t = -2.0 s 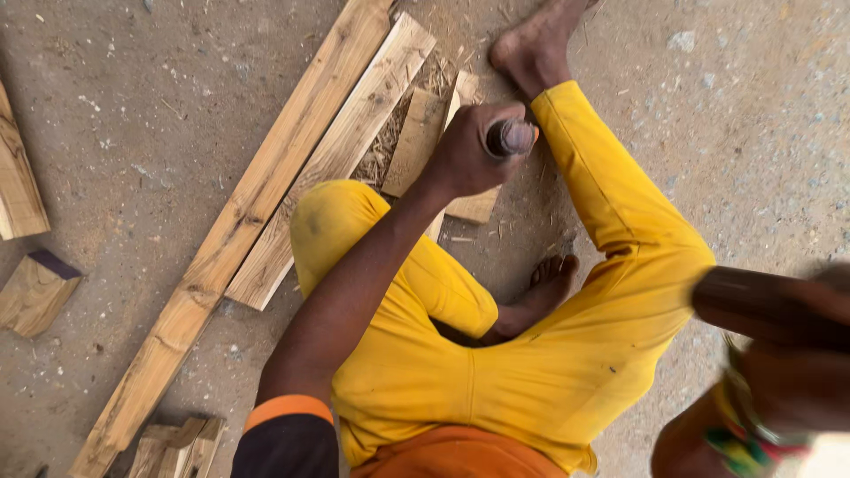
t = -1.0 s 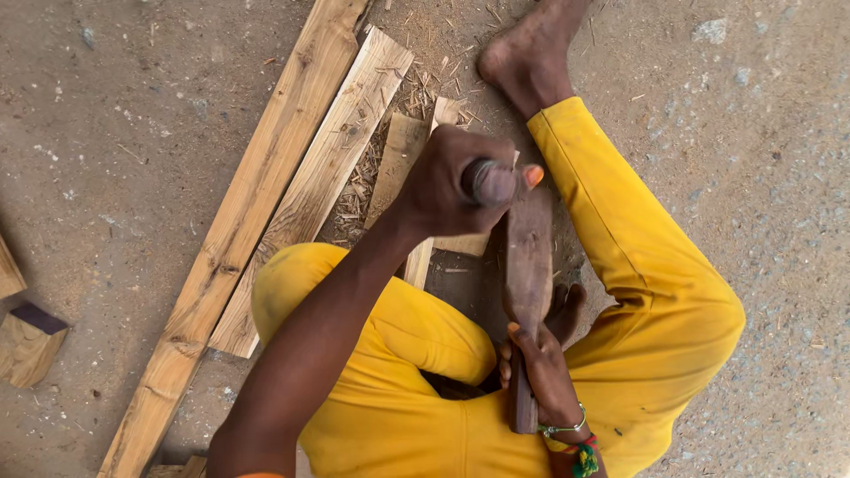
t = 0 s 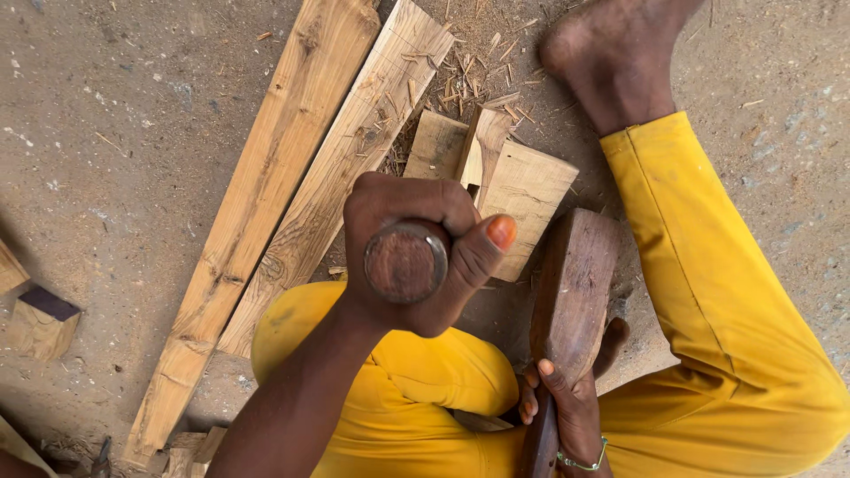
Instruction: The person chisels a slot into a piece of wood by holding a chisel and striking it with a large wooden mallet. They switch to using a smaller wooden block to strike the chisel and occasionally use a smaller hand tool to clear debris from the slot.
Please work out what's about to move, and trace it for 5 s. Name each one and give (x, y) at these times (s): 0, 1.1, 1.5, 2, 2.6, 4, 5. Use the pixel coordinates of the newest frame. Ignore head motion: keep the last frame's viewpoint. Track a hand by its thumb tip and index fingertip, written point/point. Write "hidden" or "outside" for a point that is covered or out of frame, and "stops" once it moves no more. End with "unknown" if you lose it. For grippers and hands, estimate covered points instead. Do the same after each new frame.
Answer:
large wooden mallet: (571, 319) outside outside outside outside (554, 378) (565, 347)
narrow chisel with dark handle: (412, 255) (543, 316) (509, 282) (500, 249) (508, 343) (458, 286) (360, 381)
left hand: (507, 221)/(449, 260) (594, 334)/(539, 333) (567, 298)/(533, 280) (551, 262)/(527, 233) (558, 353)/(517, 350) (500, 280)/(481, 304) (447, 364)/(428, 357)
right hand: (545, 361)/(547, 360) outside outside unknown

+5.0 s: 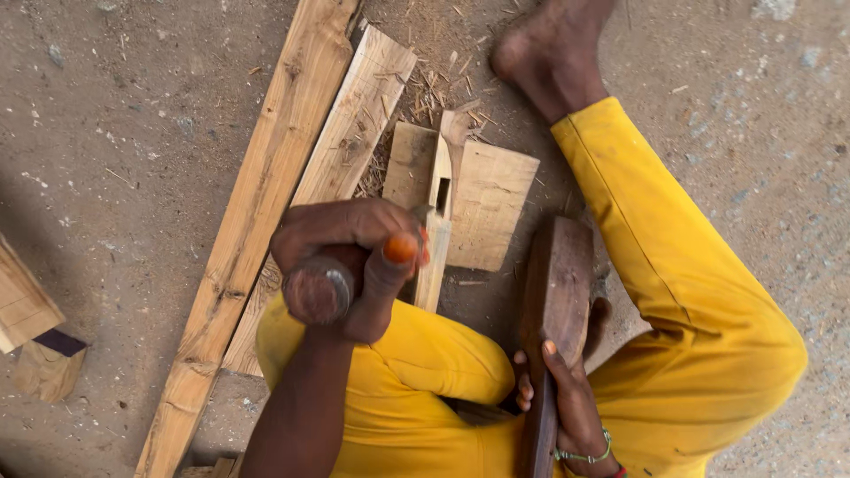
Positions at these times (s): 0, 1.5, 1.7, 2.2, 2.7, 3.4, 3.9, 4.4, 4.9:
large wooden mallet: (554, 319) (712, 329) (737, 415) (505, 464) (421, 424) outside (595, 331) (554, 320) (547, 322)
narrow chisel with dark handle: (340, 272) (455, 253) (472, 264) (467, 262) hidden hidden (479, 220) (399, 278) (407, 241)
left hand: (407, 240)/(399, 262) (515, 232)/(469, 272) (522, 256)/(479, 278) (528, 267)/(497, 233) (503, 237)/(479, 203) (501, 257)/(480, 223) (515, 221)/(501, 222) (482, 239)/(449, 277) (484, 211)/(451, 252)
right hand: (545, 344)/(542, 337) (623, 426)/(810, 374) outside outside outside/(535, 447) outside (554, 409)/(648, 340) (537, 351)/(575, 316) (527, 364)/(575, 331)

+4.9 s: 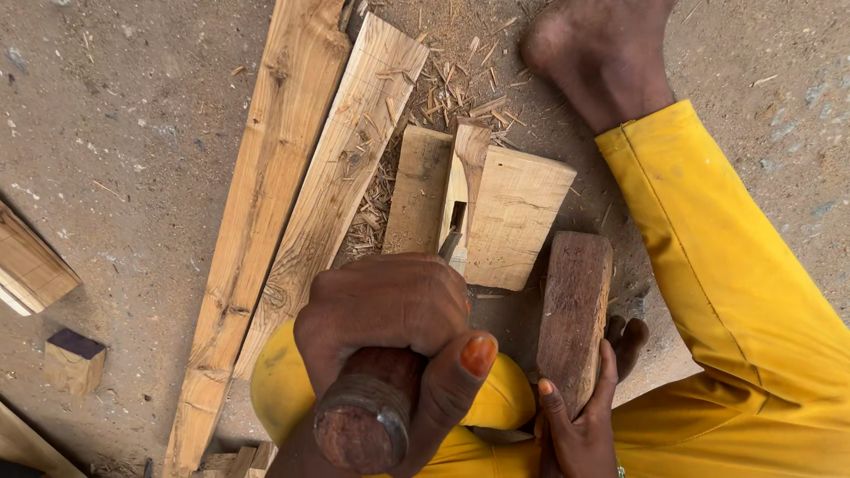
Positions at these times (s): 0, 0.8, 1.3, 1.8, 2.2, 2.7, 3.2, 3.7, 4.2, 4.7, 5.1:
large wooden mallet: (572, 332) (586, 350) outside outside outside (569, 379) (566, 356) (570, 354) (577, 346) (664, 395) outside
narrow chisel with dark handle: (388, 365) (479, 362) (501, 370) (477, 352) (487, 357) (474, 450) (380, 405) (385, 382) (440, 349) (406, 322) (515, 408)
left hand: (498, 327)/(451, 371) (540, 342)/(481, 364) (547, 383)/(512, 377) (531, 371)/(486, 374) (534, 370)/(500, 367) (556, 434)/(474, 434) (481, 365)/(443, 401) (492, 347)/(450, 375) (529, 292)/(478, 342) (488, 294)/(445, 345) (587, 400)/(519, 409)
right hand: (546, 379)/(603, 342) (558, 408)/(622, 351) outside outside outside (548, 409)/(579, 356) (541, 397)/(590, 356) (539, 400)/(597, 359) (551, 401)/(607, 355) (604, 471)/(727, 418) outside

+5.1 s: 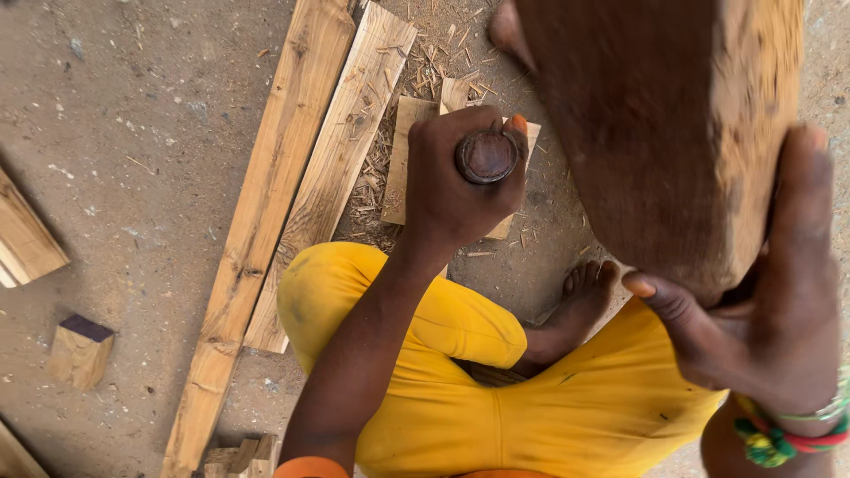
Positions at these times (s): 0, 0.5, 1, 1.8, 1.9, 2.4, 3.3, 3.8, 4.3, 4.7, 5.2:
large wooden mallet: (671, 153) (425, 171) (404, 221) (562, 284) (555, 277) (552, 271) (556, 271) (590, 165) (421, 212) (433, 213) (414, 209)
narrow chisel with dark handle: (485, 157) hidden hidden (448, 247) (404, 215) (384, 118) (483, 162) (477, 176) hidden hidden hidden
left hand: (527, 132)/(488, 158) (502, 198)/(476, 155) (481, 193)/(459, 163) (506, 218)/(467, 246) (484, 188)/(456, 224) (438, 86)/(426, 137) (531, 122)/(485, 159) (529, 178)/(507, 172) (510, 196)/(482, 148) (505, 206)/(481, 156) (496, 185)/(474, 165)
right hand: (629, 279)/(806, 134) (510, 308)/(523, 133) (506, 367)/(521, 232) (549, 320)/(594, 268) (544, 311)/(583, 267) (535, 300)/(580, 269) (541, 302)/(584, 256) (611, 300)/(704, 94) (515, 337)/(507, 207) (507, 335)/(500, 233) (491, 336)/(474, 246)

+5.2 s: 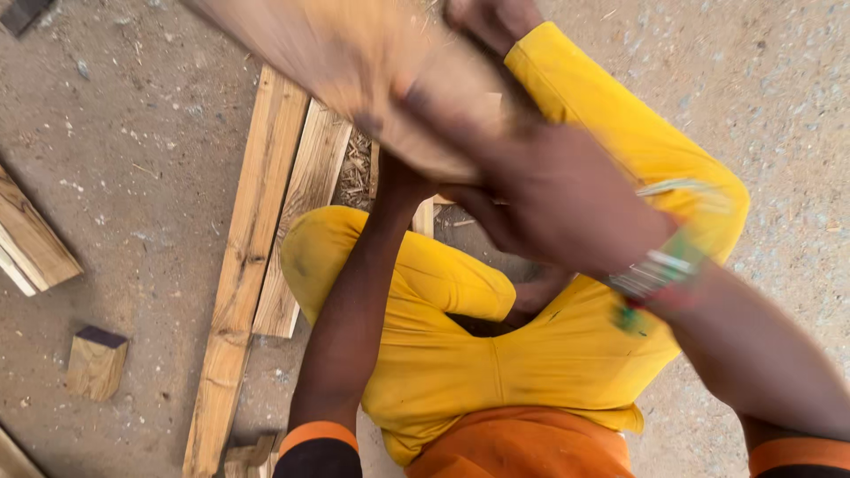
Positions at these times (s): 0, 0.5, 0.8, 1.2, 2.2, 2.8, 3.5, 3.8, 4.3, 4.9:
large wooden mallet: (379, 73) (546, 205) (528, 229) (520, 220) (518, 238) (513, 232) (519, 229) (540, 207) (512, 107) (543, 148)
narrow chisel with dark handle: hidden (433, 3) (386, 17) outside (383, 13) (407, 35) (421, 60) (423, 58) (421, 55) (418, 51)
left hand: (465, 142)/(443, 127) (459, 122)/(440, 151) (433, 52)/(414, 98) (458, 36)/(433, 79) (446, 44)/outside (479, 48)/(457, 59) (506, 80)/(468, 90) (504, 86)/(482, 76) (495, 112)/(486, 87) (448, 69)/(426, 101)
right hand: (456, 205)/(428, 94) (534, 250)/(575, 187) (518, 261)/(547, 222) (508, 248)/(542, 209) (504, 267)/(545, 219) (500, 262)/(539, 213) (512, 256)/(543, 216) (533, 263)/(579, 216) (523, 192)/(579, 94) (534, 230)/(590, 155)

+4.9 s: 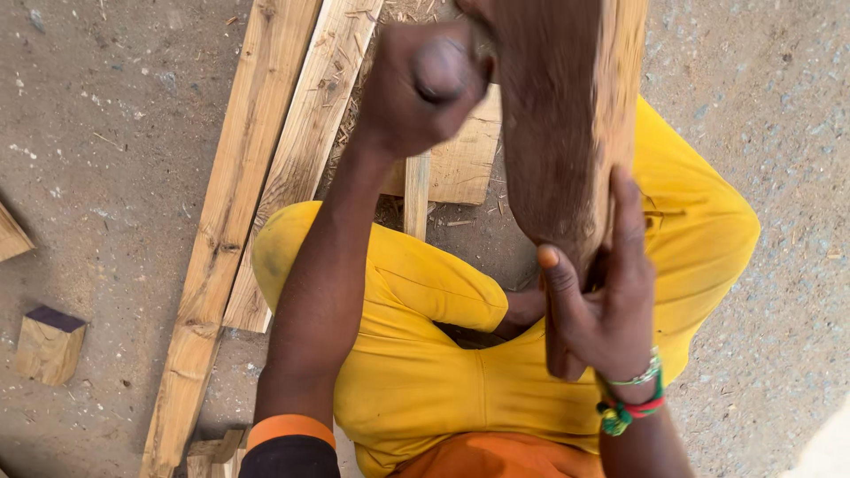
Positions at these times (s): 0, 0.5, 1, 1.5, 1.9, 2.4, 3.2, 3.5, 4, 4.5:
large wooden mallet: (568, 166) (516, 254) (530, 282) stops
narrow chisel with dark handle: (440, 72) (441, 114) outside (732, 175) (760, 175) outside outside outside (711, 185) hidden
wide chisel with light wooden handle: hidden hidden hidden hidden hidden (599, 415) (668, 377) (754, 236) (468, 59) (425, 96)
left hand: (463, 59)/(435, 95) (465, 77)/(434, 109) (614, 296)/(683, 308) (501, 61)/(495, 40) (513, 57)/(506, 48) (473, 54)/(480, 50) (483, 64)/(484, 55) (574, 178)/(606, 164) (499, 95)/(469, 37) (471, 92)/(448, 91)
right hand: (547, 250)/(619, 173) (508, 291)/(527, 253) (687, 232)/(673, 202) (626, 183)/(629, 184) (614, 182)/(618, 186) (670, 270)/(676, 264) (642, 374)/(638, 376) (680, 254)/(680, 246) (712, 188)/(727, 171) (606, 219)/(609, 203)

